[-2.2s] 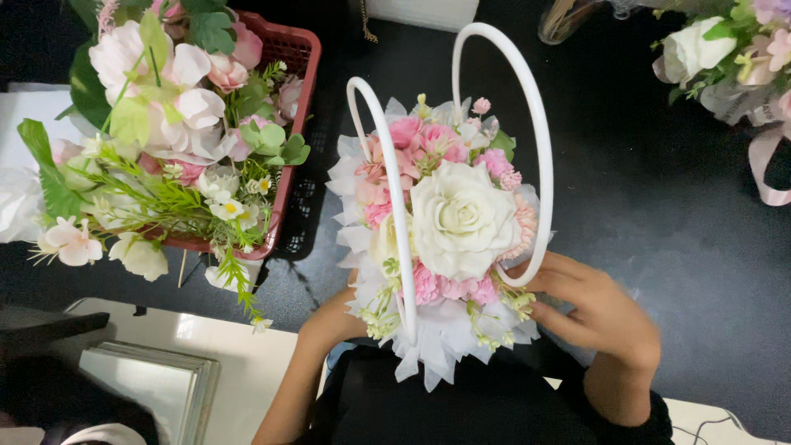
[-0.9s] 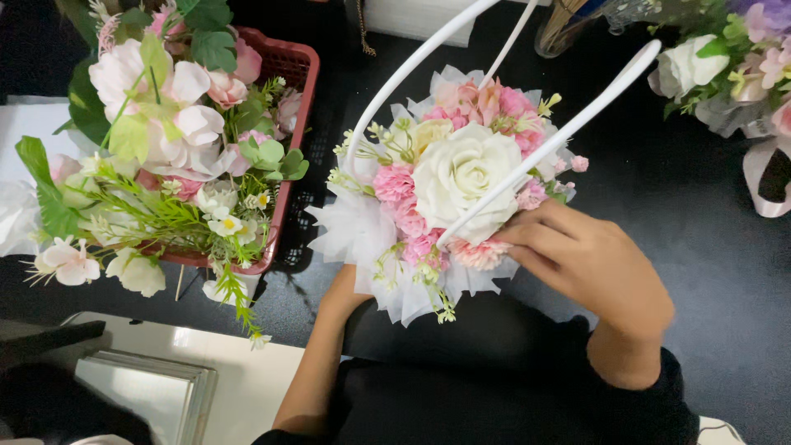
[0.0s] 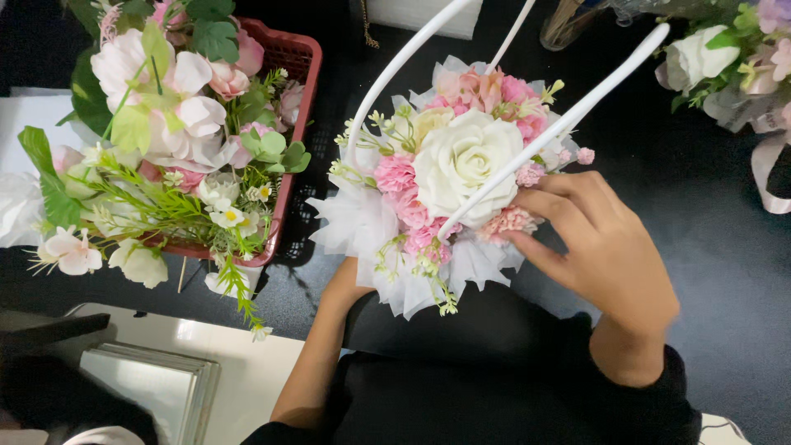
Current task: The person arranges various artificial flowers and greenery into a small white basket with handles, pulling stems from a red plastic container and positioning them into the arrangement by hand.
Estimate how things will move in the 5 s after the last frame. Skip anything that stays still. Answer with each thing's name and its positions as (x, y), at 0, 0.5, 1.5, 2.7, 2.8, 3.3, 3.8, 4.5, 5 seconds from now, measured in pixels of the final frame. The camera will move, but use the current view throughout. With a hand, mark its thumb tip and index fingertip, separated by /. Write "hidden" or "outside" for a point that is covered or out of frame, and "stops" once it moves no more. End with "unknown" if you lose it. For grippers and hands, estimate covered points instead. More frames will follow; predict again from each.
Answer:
right hand: (509, 230)/(523, 197) (527, 224)/(521, 219) (527, 222)/(521, 212) (497, 236)/(501, 222) (486, 256)/(490, 238) (471, 233)/(454, 234) (464, 237)/(492, 222) (482, 221)/(486, 223) (488, 249)/(473, 234)

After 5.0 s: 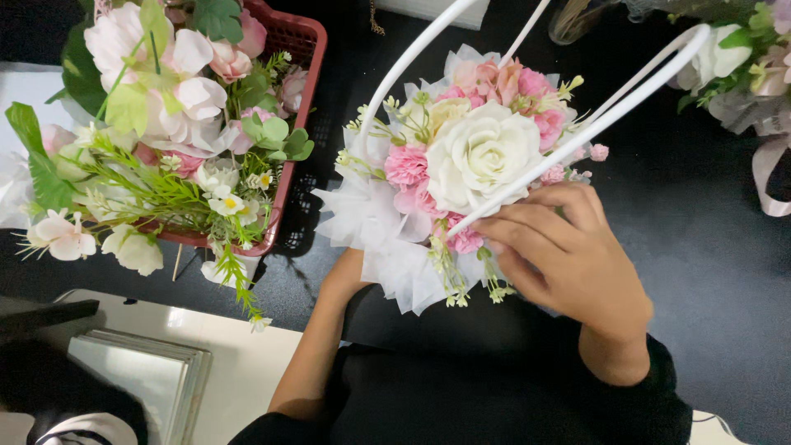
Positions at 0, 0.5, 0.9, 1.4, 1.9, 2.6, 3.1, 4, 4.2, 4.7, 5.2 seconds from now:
right hand: (497, 244)/(482, 228) (479, 235)/(492, 233) (504, 239)/(527, 244) (466, 250)/(476, 231) (493, 242)/(471, 234) (486, 231)/(468, 230) (499, 232)/(486, 223) (500, 268)/(496, 253) (467, 287)/(469, 259) (475, 275)/(497, 254) (499, 264)/(492, 254)

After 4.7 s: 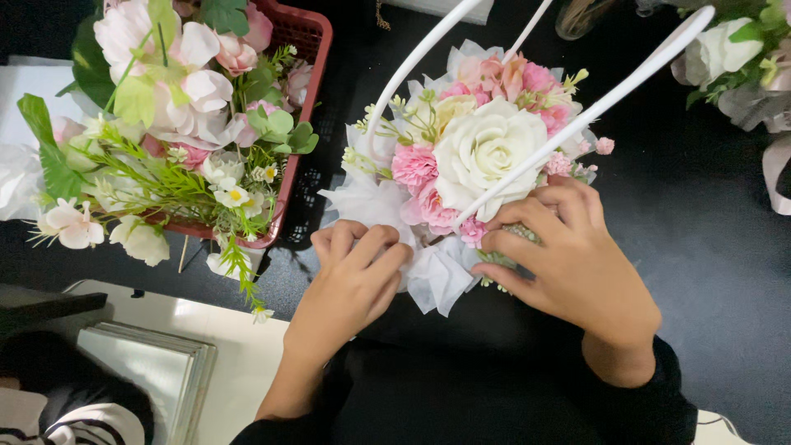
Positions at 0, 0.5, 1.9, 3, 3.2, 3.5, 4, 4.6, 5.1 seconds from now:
pale pink rose with green stem: (299, 84) (299, 84) (299, 84) (299, 84) (299, 84) (299, 84) (299, 84) (299, 84) (284, 53)
left hand: (394, 269)/(399, 257) (405, 272)/(403, 263) (422, 258)/(427, 245) (427, 262)/(435, 212) (434, 258)/(438, 210) (423, 257)/(427, 230) (213, 154)/(211, 126) (290, 87)/(305, 68) (263, 36)/(273, 35)
right hand: (476, 264)/(497, 242) (500, 253)/(492, 243) (502, 255)/(493, 244) (526, 279)/(508, 244) (548, 277)/(543, 236) (549, 256)/(535, 228) (587, 257)/(578, 218) (568, 255)/(559, 220) (571, 253)/(562, 218)

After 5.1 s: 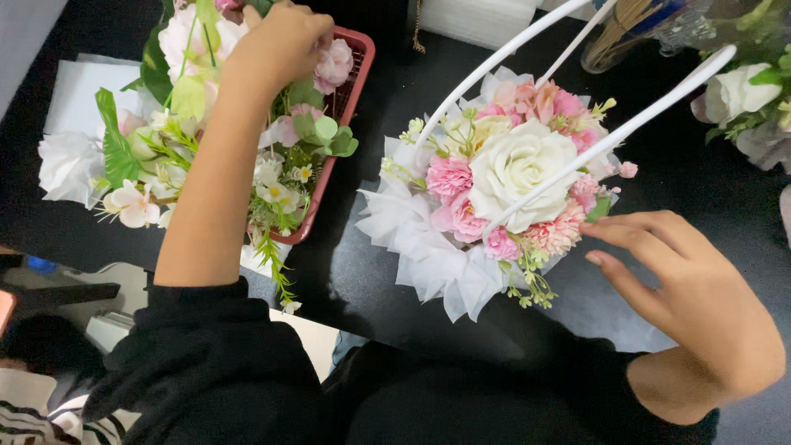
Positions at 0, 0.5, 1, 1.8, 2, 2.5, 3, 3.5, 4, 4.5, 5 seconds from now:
white handled flower basket: (504, 189) (504, 189) (504, 189) (504, 189) (504, 189) (504, 189) (496, 188) (510, 189) (522, 196) (517, 194) (529, 192)
pale pink rose with green stem: (334, 64) (338, 71) (337, 8) (469, 296) (528, 342) (692, 371) (679, 385) (700, 372) (723, 385) (722, 374) (659, 311)
left hand: (311, 48)/(320, 48) (301, 54)/(319, 37) (294, 31)/(295, 30) (430, 326)/(452, 341) (509, 384)/(528, 404) (464, 285)/(469, 264) (428, 284)/(460, 259) (464, 286)/(477, 274) (476, 337)/(475, 282) (388, 253)/(422, 230) (440, 270)/(468, 245)
right hand: (593, 264)/(586, 230) (594, 263)/(587, 229) (595, 263)/(586, 229) (561, 349)/(603, 322) (537, 391)/(514, 313) (724, 318)/(694, 281) (648, 329)/(643, 366) (719, 333)/(647, 328) (745, 340)/(667, 334) (739, 331)/(671, 331) (633, 334)/(677, 324)

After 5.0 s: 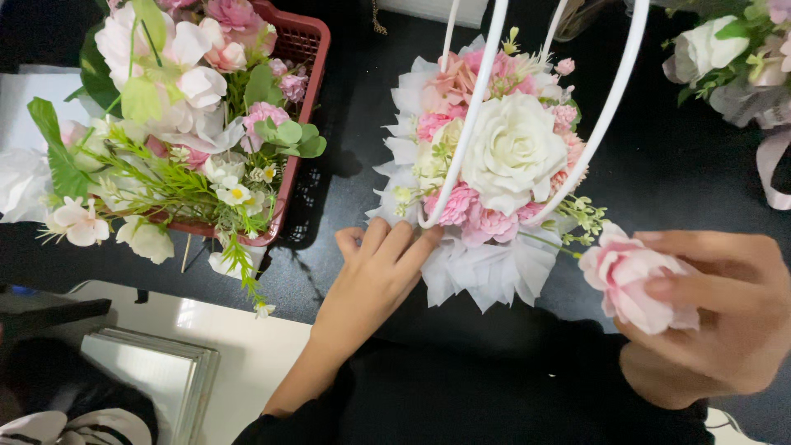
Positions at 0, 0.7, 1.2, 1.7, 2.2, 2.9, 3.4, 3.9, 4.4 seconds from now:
white handled flower basket: (494, 171) (503, 168) (503, 152) (510, 139) (503, 142) (506, 142) (503, 144) (511, 147) (519, 148)
pale pink rose with green stem: (633, 282) (572, 341) (560, 326) (583, 286) (516, 292) (536, 274) (535, 277) (575, 266) (590, 283)
left hand: (412, 258)/(436, 231) (488, 222)/(529, 224) (493, 180)/(536, 187) (496, 158)/(529, 177) (462, 174)/(524, 178) (482, 168)/(518, 179) (473, 158)/(517, 177) (507, 177)/(569, 163) (519, 170)/(590, 151)
right hand: (609, 307)/(649, 293) (564, 367)/(590, 363) (552, 350)/(575, 352) (554, 305)/(597, 316) (514, 304)/(528, 305) (538, 283)/(549, 285) (537, 288)/(551, 288) (565, 277)/(595, 282) (577, 295)/(609, 302)

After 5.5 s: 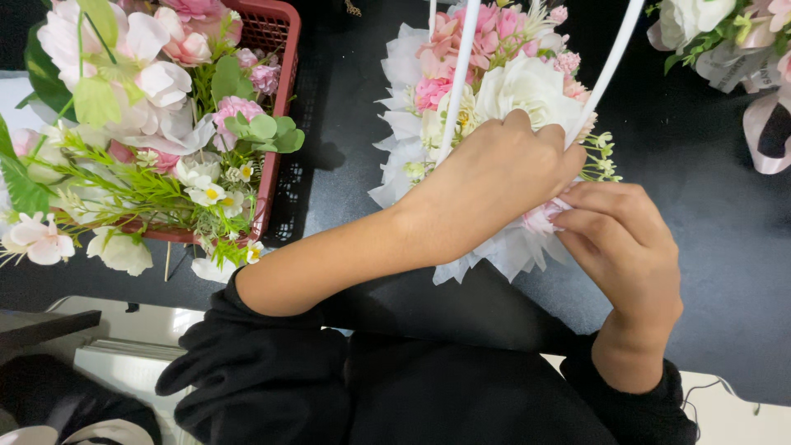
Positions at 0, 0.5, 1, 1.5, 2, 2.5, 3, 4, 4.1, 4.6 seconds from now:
white handled flower basket: (504, 129) (502, 129) (491, 114) (491, 111) (490, 109) (486, 109) (487, 109) (491, 108) (490, 108) (484, 114)
pale pink rose with green stem: (544, 215) (524, 223) (504, 168) (506, 167) (488, 166) (478, 166) (477, 162) (492, 169) (488, 168) (487, 181)
left hand: (524, 156)/(541, 174) (517, 154)/(545, 170) (486, 208)/(573, 207) (414, 219)/(425, 191) (408, 212)/(428, 190) (408, 214)/(424, 199) (413, 213)/(423, 209) (404, 216)/(420, 189) (402, 216)/(421, 196) (398, 217)/(422, 199)
right hand: (558, 219)/(558, 221) (545, 211)/(537, 208) (547, 200)/(529, 173) (529, 183)/(523, 159) (509, 179)/(501, 167) (491, 167)/(503, 175) (495, 156)/(502, 172) (530, 200)/(505, 184) (519, 190)/(497, 174) (523, 200)/(507, 169)

